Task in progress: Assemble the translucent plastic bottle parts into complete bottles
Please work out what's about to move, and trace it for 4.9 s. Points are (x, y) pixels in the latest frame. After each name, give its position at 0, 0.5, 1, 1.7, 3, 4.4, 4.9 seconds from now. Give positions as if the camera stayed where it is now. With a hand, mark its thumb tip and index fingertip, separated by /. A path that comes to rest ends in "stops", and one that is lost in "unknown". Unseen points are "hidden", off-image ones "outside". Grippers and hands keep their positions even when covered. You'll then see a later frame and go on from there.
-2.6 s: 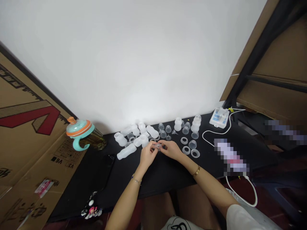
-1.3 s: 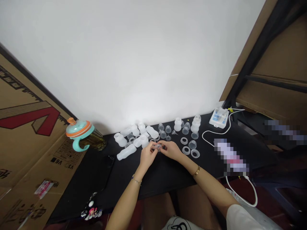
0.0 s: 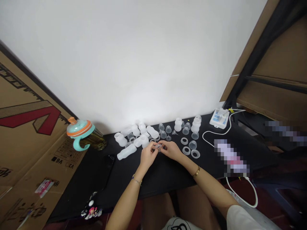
right hand: (160, 148)/(158, 145) (160, 148)/(158, 145) (160, 148)/(158, 145) (160, 146)/(158, 146) (160, 140)/(157, 142) (161, 141)/(165, 147) (160, 141)/(164, 147)

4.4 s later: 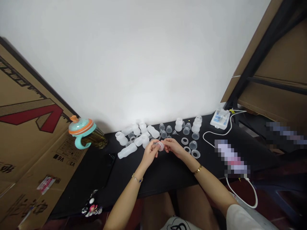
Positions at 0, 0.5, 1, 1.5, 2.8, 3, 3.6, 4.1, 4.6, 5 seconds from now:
right hand: (161, 141)/(165, 147) (160, 141)/(164, 146) (161, 140)/(162, 146) (159, 144)/(159, 144) (162, 145)/(160, 144) (159, 147)/(159, 142) (160, 147)/(159, 143) (160, 148)/(158, 143) (161, 148)/(158, 144) (163, 147)/(158, 143)

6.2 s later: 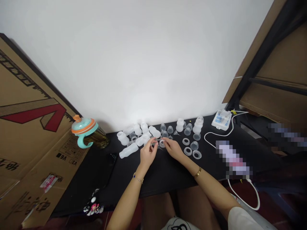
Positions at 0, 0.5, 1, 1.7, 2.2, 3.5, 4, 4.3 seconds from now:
translucent collar ring with nipple: (162, 143) (163, 142) (164, 141) (165, 139) (166, 141) (165, 137) (164, 139) (163, 139)
frosted plastic bottle body: (147, 141) (147, 140) (147, 141) (148, 141) (151, 144) (161, 154) stops
left hand: (157, 144)/(155, 138) (149, 139)/(142, 134) (151, 140)/(144, 134) (151, 140)/(145, 134) (151, 140)/(145, 133) (165, 150)/(164, 142) stops
right hand: (164, 142)/(160, 139) (164, 140)/(162, 139) (165, 139)/(162, 138) (167, 134)/(163, 136) (167, 135)/(164, 137) (167, 136)/(165, 135) (165, 139)/(164, 136) (164, 140)/(164, 136)

